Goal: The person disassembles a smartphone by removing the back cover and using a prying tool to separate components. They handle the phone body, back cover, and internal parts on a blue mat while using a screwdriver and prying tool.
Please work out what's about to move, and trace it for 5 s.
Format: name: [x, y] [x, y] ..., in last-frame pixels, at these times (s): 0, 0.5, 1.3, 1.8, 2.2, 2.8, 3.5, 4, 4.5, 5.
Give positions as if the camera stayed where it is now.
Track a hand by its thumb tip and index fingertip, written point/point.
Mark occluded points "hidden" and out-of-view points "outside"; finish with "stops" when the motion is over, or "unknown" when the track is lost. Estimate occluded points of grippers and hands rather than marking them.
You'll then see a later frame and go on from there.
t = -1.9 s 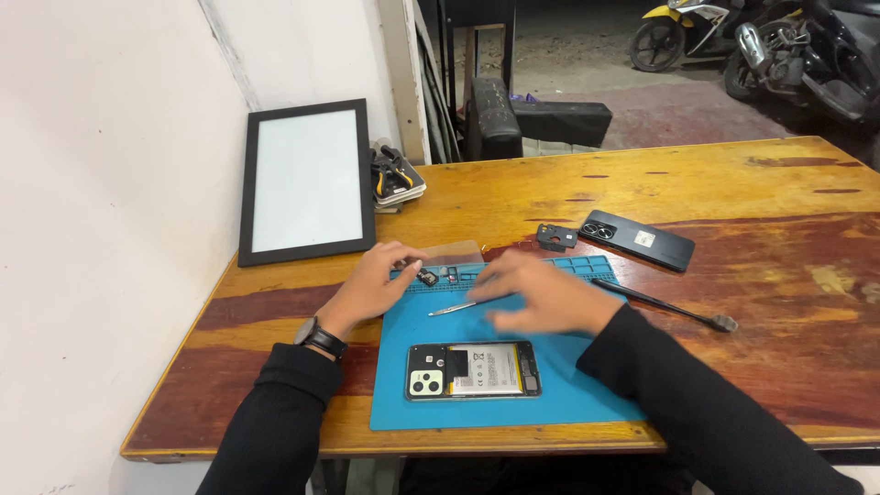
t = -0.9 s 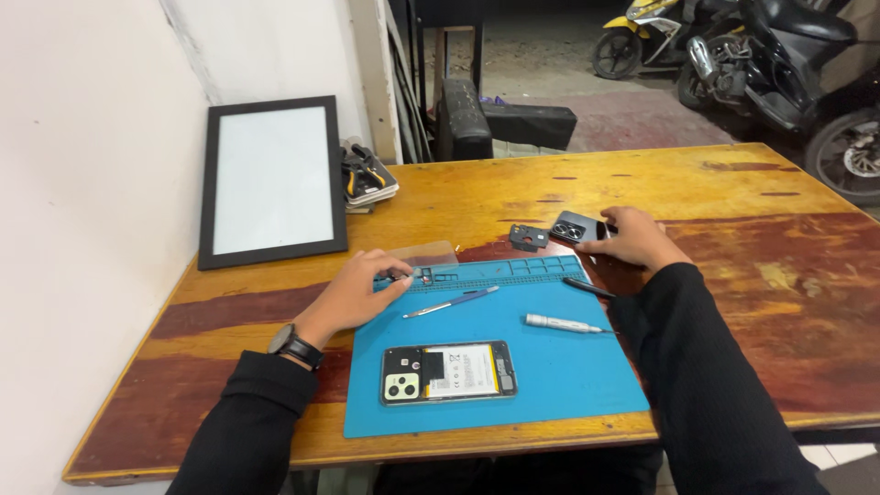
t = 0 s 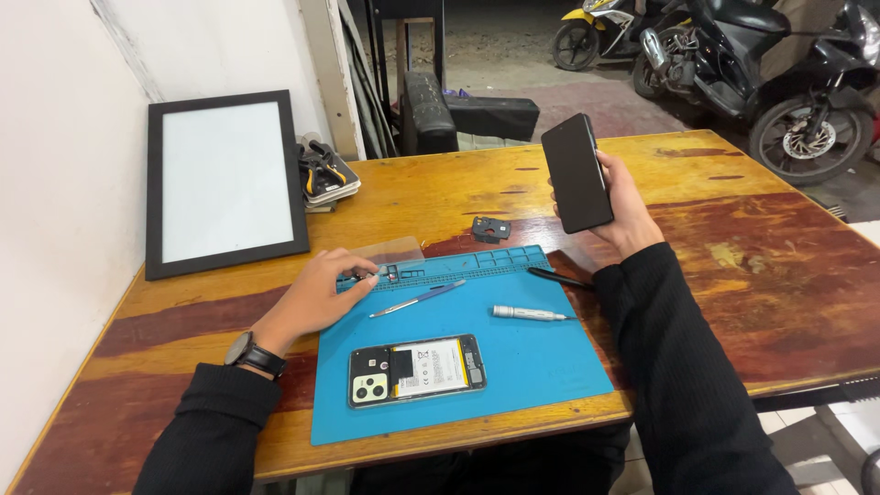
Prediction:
opened phone with pale green camera block: [417, 370] [417, 370] [408, 335] [281, 305] [291, 311] [268, 297] stops
black phone body: [577, 173] [519, 216] [508, 216] [443, 279] [413, 356] [426, 350] stops
dark phone back cover with white sticker: hidden hidden hidden hidden [413, 354] [417, 314] [365, 260] [336, 264] [328, 272] [326, 273]
left hand: [376, 283]/[378, 271] [382, 285]/[385, 273] [413, 363]/[406, 312] [311, 296]/[263, 291] [333, 273]/[281, 272] [374, 263]/[406, 275] [325, 230]/[339, 198] [293, 217]/[342, 197] [261, 219]/[338, 211] [256, 217]/[332, 211]
right hand: [592, 131]/[546, 146] [519, 178]/[495, 203] [508, 188]/[493, 204] [439, 293]/[422, 281] [417, 393]/[395, 350] [446, 346]/[433, 290] [524, 284]/[532, 260] [524, 245]/[530, 233] [545, 285]/[554, 271] [531, 302]/[530, 287]

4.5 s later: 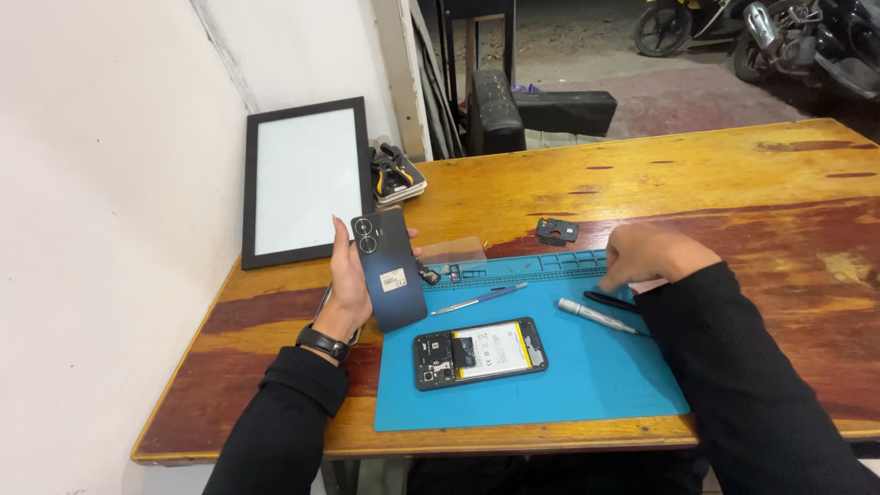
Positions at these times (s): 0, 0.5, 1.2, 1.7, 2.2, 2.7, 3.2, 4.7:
dark phone back cover with white sticker: [389, 269] [383, 272] [388, 276] [393, 279] [388, 272] [392, 276] [398, 267] [411, 277]
long black cleaning brush: [612, 301] [621, 299] [501, 238] [502, 260] [449, 259] [442, 262] [505, 223] [478, 278]
left hand: [331, 216]/[401, 210] [327, 215]/[395, 209] [343, 215]/[409, 239] [371, 223]/[417, 223] [356, 227]/[388, 197] [376, 221]/[405, 204] [377, 222]/[421, 211] [369, 222]/[421, 209]
right hand: [611, 291]/[622, 277] [595, 308]/[594, 293] [519, 258]/[532, 248] [515, 280]/[509, 262] [474, 313]/[486, 293] [480, 312]/[483, 294] [538, 267]/[541, 254] [496, 280]/[505, 282]

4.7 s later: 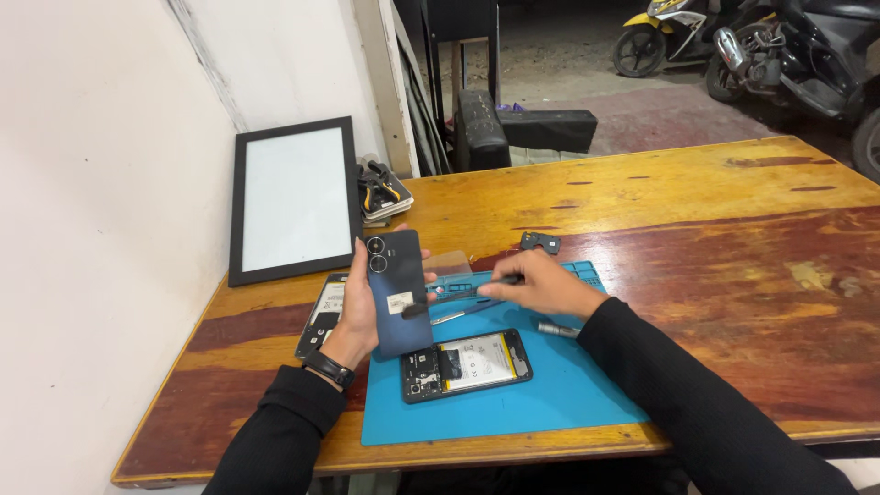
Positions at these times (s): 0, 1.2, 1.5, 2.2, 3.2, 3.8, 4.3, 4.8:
dark phone back cover with white sticker: [399, 293] [404, 299] [403, 300] [389, 289] [407, 286] [403, 283] [402, 278] [415, 275]
long black cleaning brush: [463, 293] [458, 300] [440, 307] [447, 280] [450, 290] [453, 281] [455, 273] [473, 251]
left hand: [356, 239]/[408, 225] [358, 243]/[419, 238] [356, 246]/[420, 252] [342, 243]/[408, 248] [378, 253]/[435, 265] [373, 250]/[431, 262] [355, 247]/[423, 245] [361, 243]/[435, 245]
right hand: [482, 294]/[492, 296] [476, 300]/[499, 307] [463, 310]/[498, 316] [467, 286]/[486, 291] [470, 293]/[496, 301] [475, 284]/[501, 286] [479, 281]/[506, 296] [494, 258]/[522, 277]

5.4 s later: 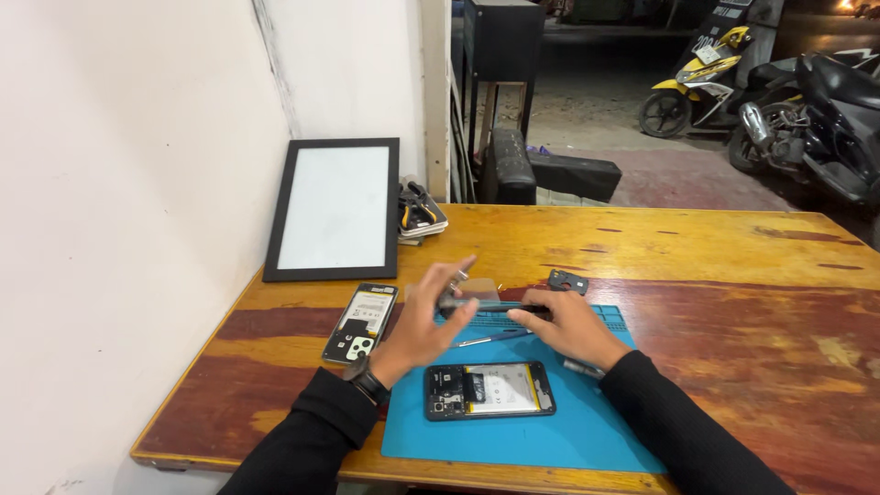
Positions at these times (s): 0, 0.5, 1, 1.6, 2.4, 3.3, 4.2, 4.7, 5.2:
dark phone back cover with white sticker: [465, 298] [496, 324] [452, 289] [459, 299] [459, 307] [463, 307] stops
long black cleaning brush: [500, 307] [520, 290] [511, 289] [512, 279] [501, 296] [497, 299] [499, 293] [501, 303] [489, 316]
left hand: [472, 309]/[470, 265] [478, 344]/[517, 302] [461, 289]/[456, 299] [466, 301]/[468, 295] [467, 306]/[467, 302] [467, 306]/[454, 262] [467, 303]/[453, 287] [468, 316]/[452, 285] [476, 332]/[468, 273]
right hand: [513, 315]/[523, 317] [526, 302]/[542, 286] [526, 292]/[550, 290] [530, 282]/[545, 302] [515, 299]/[515, 300] [509, 306]/[519, 321] [514, 300]/[517, 298] [516, 305]/[524, 306] [502, 319]/[515, 316]

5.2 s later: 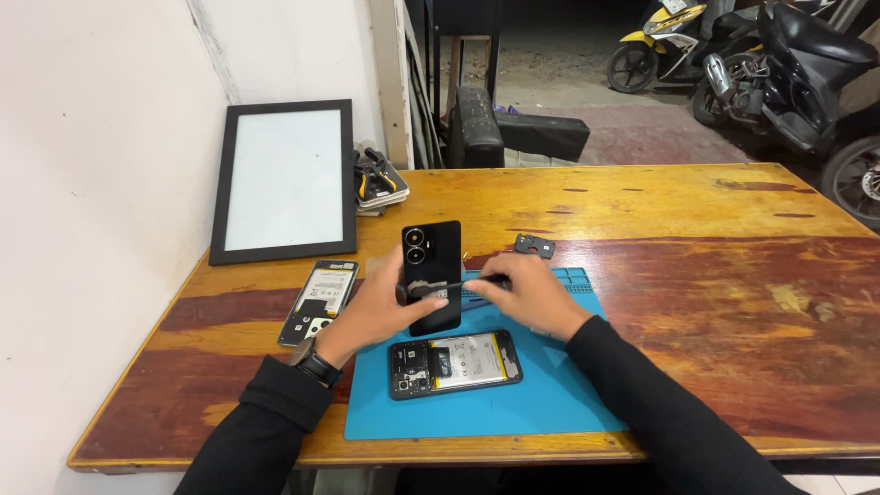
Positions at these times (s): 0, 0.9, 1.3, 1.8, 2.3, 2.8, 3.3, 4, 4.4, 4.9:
long black cleaning brush: [458, 285] [485, 274] [481, 275] [486, 274] [485, 288] [490, 278] [486, 287] [459, 298] [484, 271] [477, 267]
left hand: [444, 302]/[433, 242] [438, 296]/[439, 241] [422, 258]/[437, 258] [422, 257]/[437, 264] [421, 257]/[426, 276] [425, 264]/[429, 274] [430, 270]/[435, 267] [424, 270]/[430, 263] [425, 270]/[433, 260] [422, 258]/[437, 259]
right hand: [470, 288]/[484, 283] [495, 281]/[506, 283] [490, 280]/[503, 278] [494, 278]/[508, 276] [496, 291]/[507, 291] [497, 281]/[509, 275] [497, 289]/[516, 287] [469, 304]/[502, 301] [491, 276]/[518, 275] [484, 270]/[516, 292]

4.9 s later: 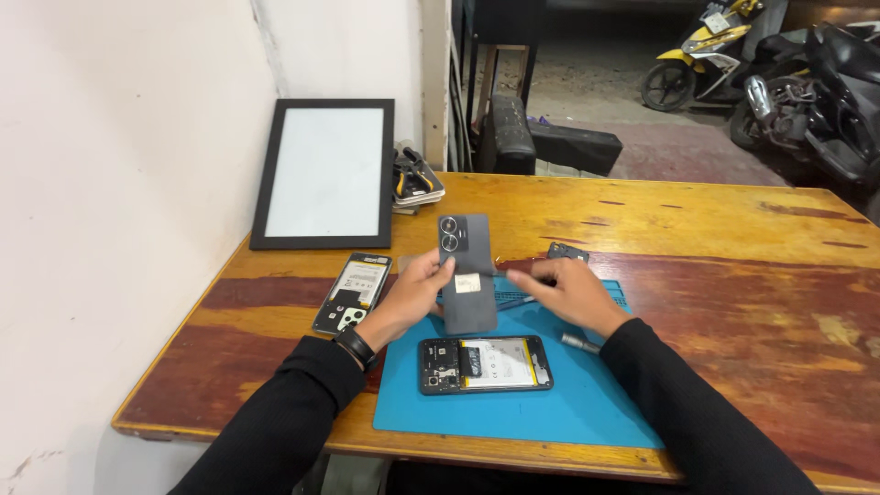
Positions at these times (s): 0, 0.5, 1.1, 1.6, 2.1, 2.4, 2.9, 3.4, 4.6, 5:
dark phone back cover with white sticker: [467, 272] [443, 255] [418, 261] [439, 276] [447, 275] [454, 272] [460, 275] stops
long black cleaning brush: [506, 274] [490, 263] [494, 288] [472, 298] [467, 304] [500, 270] [510, 266] [479, 280] [509, 275] [475, 307]
left hand: [453, 260]/[467, 262] [418, 232]/[438, 214] [347, 226]/[441, 237] [388, 227]/[459, 228] [404, 231]/[468, 244] [420, 232]/[488, 259] [422, 233]/[488, 261] [419, 236]/[484, 267] [428, 238]/[487, 268] [428, 237]/[485, 263]
right hand: [513, 277]/[544, 301] [506, 272]/[516, 271] [493, 295]/[516, 295] [485, 307]/[517, 314] [477, 310]/[516, 316] [507, 274]/[535, 289] [507, 270]/[519, 272] [487, 289]/[520, 294] [514, 276]/[525, 278] [485, 313]/[520, 314]

